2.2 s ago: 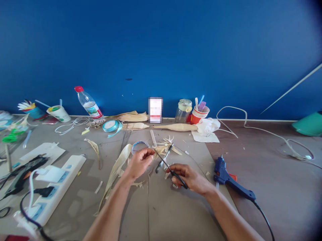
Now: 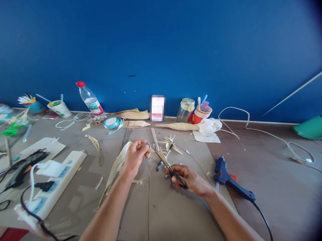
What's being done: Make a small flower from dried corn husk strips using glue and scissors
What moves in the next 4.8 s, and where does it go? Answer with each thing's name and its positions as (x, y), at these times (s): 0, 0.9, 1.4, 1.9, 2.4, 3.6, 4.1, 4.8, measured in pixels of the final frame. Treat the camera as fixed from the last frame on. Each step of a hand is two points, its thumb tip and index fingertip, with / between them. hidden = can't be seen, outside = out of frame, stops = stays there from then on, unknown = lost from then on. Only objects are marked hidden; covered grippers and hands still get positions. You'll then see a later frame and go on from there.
black-handled scissors: (171, 171) (183, 153) (181, 157) (177, 160) (178, 159) (169, 167) stops
tapered corn husk piece: (162, 156) (165, 166) stops
small narrow corn husk strip: hidden (154, 148) (157, 152) (164, 160) (168, 161) (159, 153) stops
left hand: (149, 145)/(147, 143) (153, 147)/(153, 146) (157, 151)/(156, 151) (165, 163)/(165, 165) (173, 164)/(171, 163) (162, 155)/(162, 158) stops
right hand: (172, 178)/(168, 177) (182, 158)/(183, 150) (177, 161)/(176, 153) (171, 168)/(171, 156) (172, 165)/(178, 155) (170, 176)/(166, 164) (170, 176)/(165, 165) (169, 175)/(166, 167)

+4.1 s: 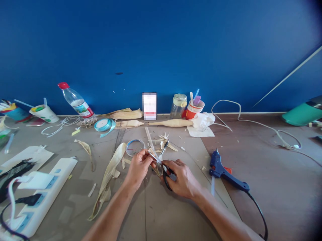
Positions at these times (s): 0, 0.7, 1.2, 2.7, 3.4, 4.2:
black-handled scissors: (163, 167) (163, 167) (163, 166) (174, 157) (181, 156) (181, 151)
left hand: (154, 156)/(155, 158) (155, 155)/(156, 158) (154, 154)/(155, 158) (153, 152)/(152, 156) (150, 151)/(147, 146) (151, 151)/(150, 150)
right hand: (165, 176)/(160, 165) (164, 175)/(160, 167) (167, 174)/(160, 165) (172, 161)/(170, 155) (182, 160)/(180, 145) (178, 155)/(175, 150)

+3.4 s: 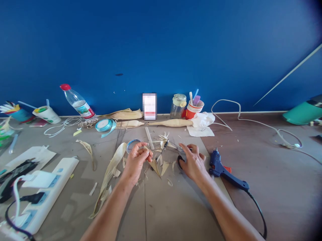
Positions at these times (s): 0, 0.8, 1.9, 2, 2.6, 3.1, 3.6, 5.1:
small narrow corn husk strip: (149, 150) (153, 149) (174, 154) (173, 154) hidden hidden hidden (168, 164)
small husk flower on wire stem: hidden hidden hidden hidden hidden hidden (145, 142) (163, 152)
left hand: (150, 151)/(147, 146) (150, 150)/(150, 149) (146, 163)/(142, 162) (147, 164)/(144, 162) (147, 164)/(145, 167) (146, 161)/(145, 165) (147, 150)/(145, 154) (160, 158)/(161, 157)
right hand: (182, 159)/(180, 145) (178, 155)/(175, 149) (178, 153)/(177, 156) (177, 153)/(176, 157) (158, 175)/(158, 178) (160, 180)/(161, 184) (167, 166)/(167, 171) (173, 160)/(170, 165)

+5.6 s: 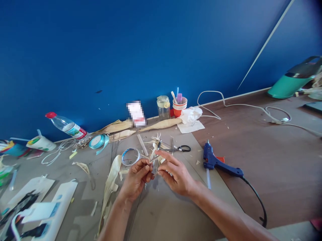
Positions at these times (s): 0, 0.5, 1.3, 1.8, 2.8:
blue hot glue gun: (216, 163) (216, 163) (216, 163) (216, 163) (209, 161)
small narrow corn husk strip: (157, 170) (158, 169) (162, 166) (158, 173) hidden
small husk flower on wire stem: (152, 160) (153, 159) (145, 157) (137, 156) (138, 157)
left hand: (151, 166)/(149, 165) (150, 165)/(148, 165) (146, 165)/(144, 165) (139, 162)/(139, 161) (139, 165)/(137, 164)
right hand: (162, 171)/(159, 174) (162, 168)/(160, 171) (164, 162)/(162, 165) (158, 169)/(158, 172) (193, 159)/(196, 165)

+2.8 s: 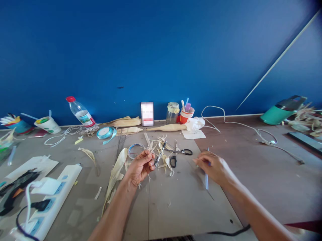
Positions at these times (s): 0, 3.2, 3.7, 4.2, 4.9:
blue hot glue gun: (209, 165) hidden (169, 166) stops

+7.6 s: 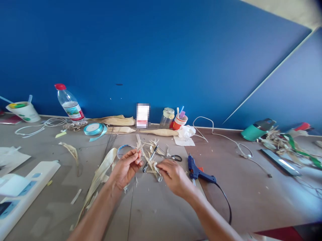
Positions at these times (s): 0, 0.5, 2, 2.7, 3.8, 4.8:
small narrow corn husk strip: hidden hidden (152, 166) (150, 158) (147, 156) (147, 157)
small husk flower on wire stem: (139, 147) (140, 148) (141, 148) (143, 150) (145, 154) (146, 155)
left hand: (139, 154)/(137, 153) (140, 155)/(139, 153) (141, 155)/(140, 154) (143, 156)/(142, 156) (147, 158)/(149, 158) (145, 158)/(146, 159)
right hand: (162, 170)/(156, 169) (157, 169)/(155, 172) (162, 166)/(160, 169) (155, 160)/(153, 158) (152, 154)/(149, 155) (151, 155)/(149, 155)

